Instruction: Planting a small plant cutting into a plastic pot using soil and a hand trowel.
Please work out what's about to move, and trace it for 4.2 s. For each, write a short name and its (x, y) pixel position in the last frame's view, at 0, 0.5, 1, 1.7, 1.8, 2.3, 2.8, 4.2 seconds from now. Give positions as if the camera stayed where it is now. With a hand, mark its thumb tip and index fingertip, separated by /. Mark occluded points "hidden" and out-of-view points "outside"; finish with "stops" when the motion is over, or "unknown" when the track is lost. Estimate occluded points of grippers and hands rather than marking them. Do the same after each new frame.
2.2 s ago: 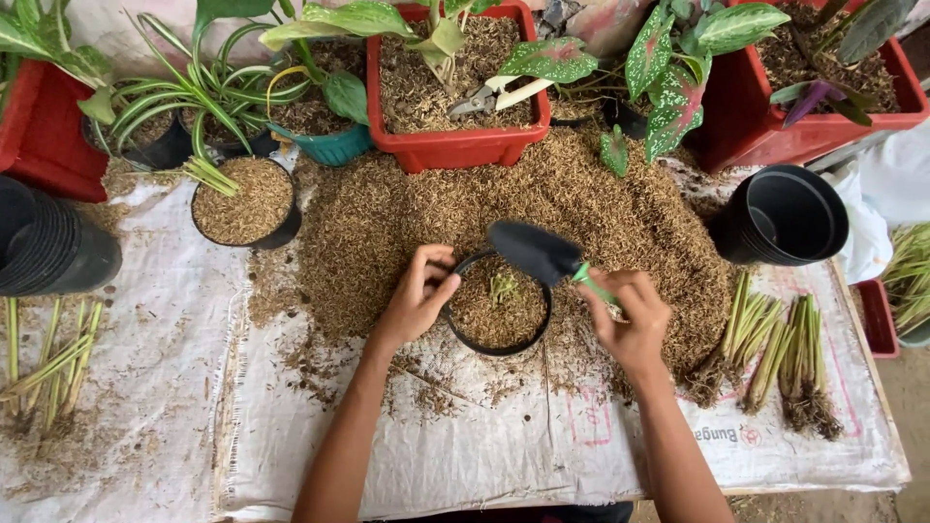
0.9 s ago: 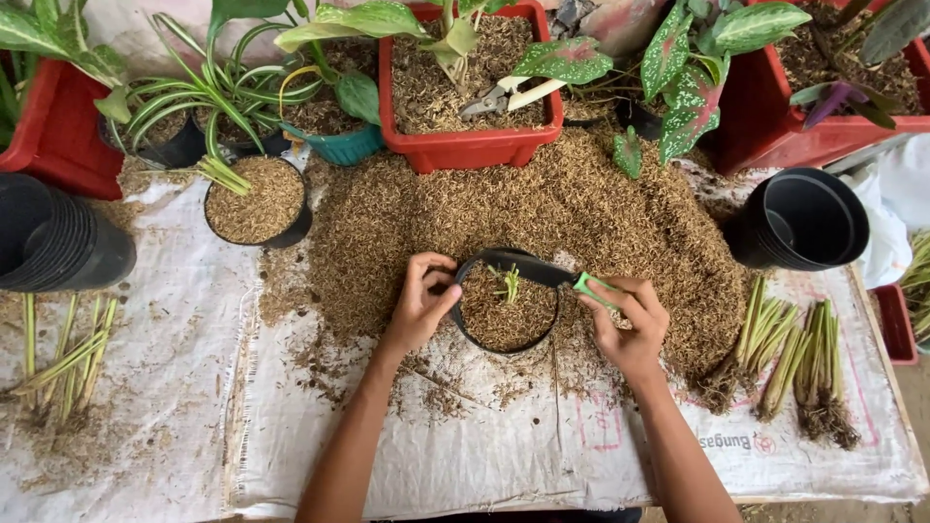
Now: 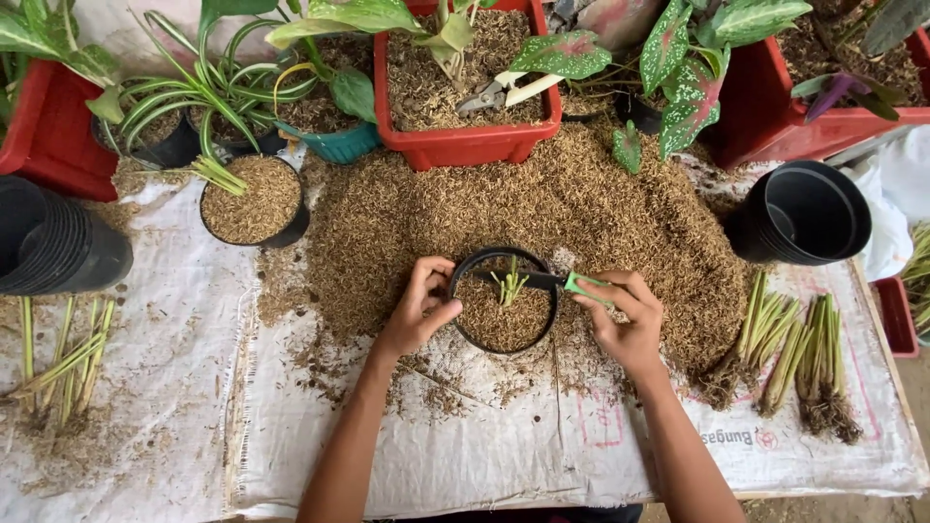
black hand trowel with green handle: (549, 280) (548, 279) (551, 276) (549, 270) (541, 280) (541, 275) (601, 279) (568, 263)
right hand: (579, 294)/(578, 287) (575, 293)/(576, 285) (583, 293)/(582, 286) (581, 288)/(580, 280) (568, 294)/(567, 288) (573, 291)/(567, 284) (626, 295)/(628, 290) (596, 283)/(593, 265)

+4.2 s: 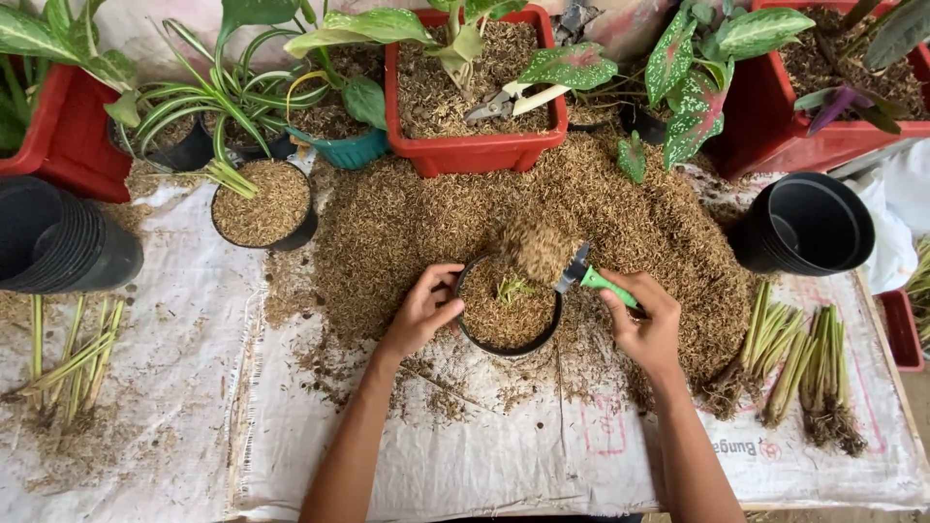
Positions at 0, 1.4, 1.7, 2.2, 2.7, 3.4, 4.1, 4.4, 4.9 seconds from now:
black hand trowel with green handle: (573, 270) (555, 265) (579, 265) (563, 274) (628, 279) (566, 259) (582, 258) (572, 257) (570, 265)
left hand: (464, 310)/(463, 273) (466, 318)/(453, 274) (462, 310)/(449, 269) (456, 303)/(444, 268) (457, 306)/(447, 271) (472, 332)/(458, 271) (461, 304)/(443, 263) (466, 323)/(456, 271) (467, 319)/(453, 271)
right hand: (600, 291)/(598, 273) (586, 300)/(589, 286) (610, 290)/(612, 279) (596, 295)/(596, 285) (657, 293)/(658, 289) (586, 279)/(588, 263) (608, 283)/(610, 268) (602, 292)/(604, 277) (602, 296)/(602, 283)

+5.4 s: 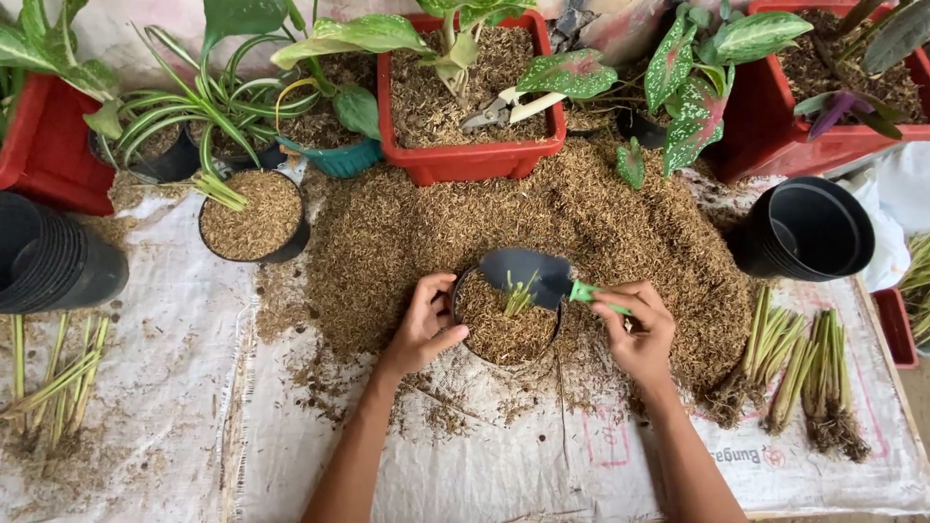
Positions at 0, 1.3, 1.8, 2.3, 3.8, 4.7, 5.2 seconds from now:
black hand trowel with green handle: (558, 286) (568, 284) (573, 280) (578, 278) (558, 281) (634, 267) (614, 257)
right hand: (593, 303)/(593, 295) (613, 294)/(617, 281) (621, 290)/(626, 277) (626, 289)/(631, 277) (604, 293)/(606, 281) (669, 274)/(680, 267) (646, 269)/(653, 259)

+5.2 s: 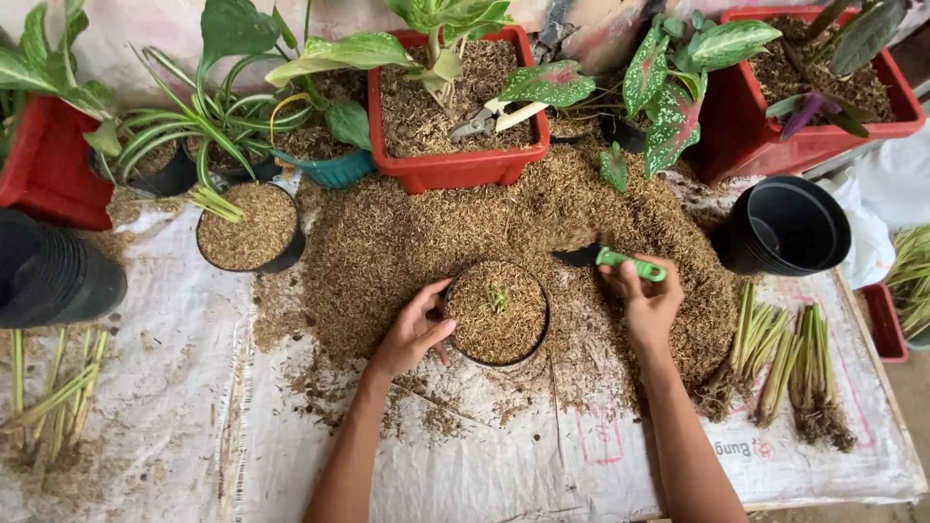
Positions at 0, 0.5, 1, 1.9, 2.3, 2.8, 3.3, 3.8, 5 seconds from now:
black hand trowel with green handle: (599, 257) (593, 256) (565, 281) (552, 276) (539, 270) (551, 253) (571, 263) (563, 252) (580, 252)
left hand: (453, 329)/(449, 283) (451, 336)/(449, 284) (450, 338)/(449, 286) (445, 318)/(443, 277) (445, 304)/(440, 272) (448, 311)/(437, 281) (447, 312)/(445, 281) (455, 327)/(449, 294) (459, 333)/(448, 297)
right hand: (629, 268)/(636, 258) (632, 269)/(635, 257) (613, 289)/(616, 276) (597, 290)/(602, 276) (588, 282)/(590, 267) (593, 263)/(599, 251) (616, 271)/(617, 262) (604, 267)/(606, 256) (628, 266)/(634, 254)

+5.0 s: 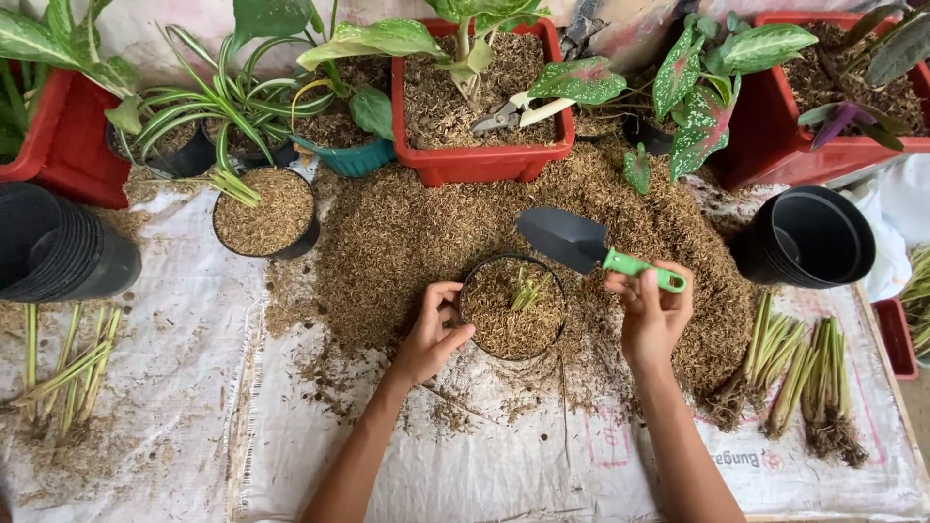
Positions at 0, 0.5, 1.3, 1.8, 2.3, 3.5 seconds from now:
black hand trowel with green handle: (599, 254) (575, 288) (573, 286) (566, 287) (563, 292) (569, 276)
left hand: (472, 330)/(462, 293) (470, 331)/(460, 292) (468, 336)/(454, 291) (469, 343)/(455, 291) (457, 327)/(442, 283) (483, 320)/(492, 281)
right hand: (648, 270)/(655, 260) (629, 290)/(627, 282) (627, 290)/(628, 282) (619, 289)/(619, 283) (618, 291)/(618, 287) (620, 287)/(620, 276)

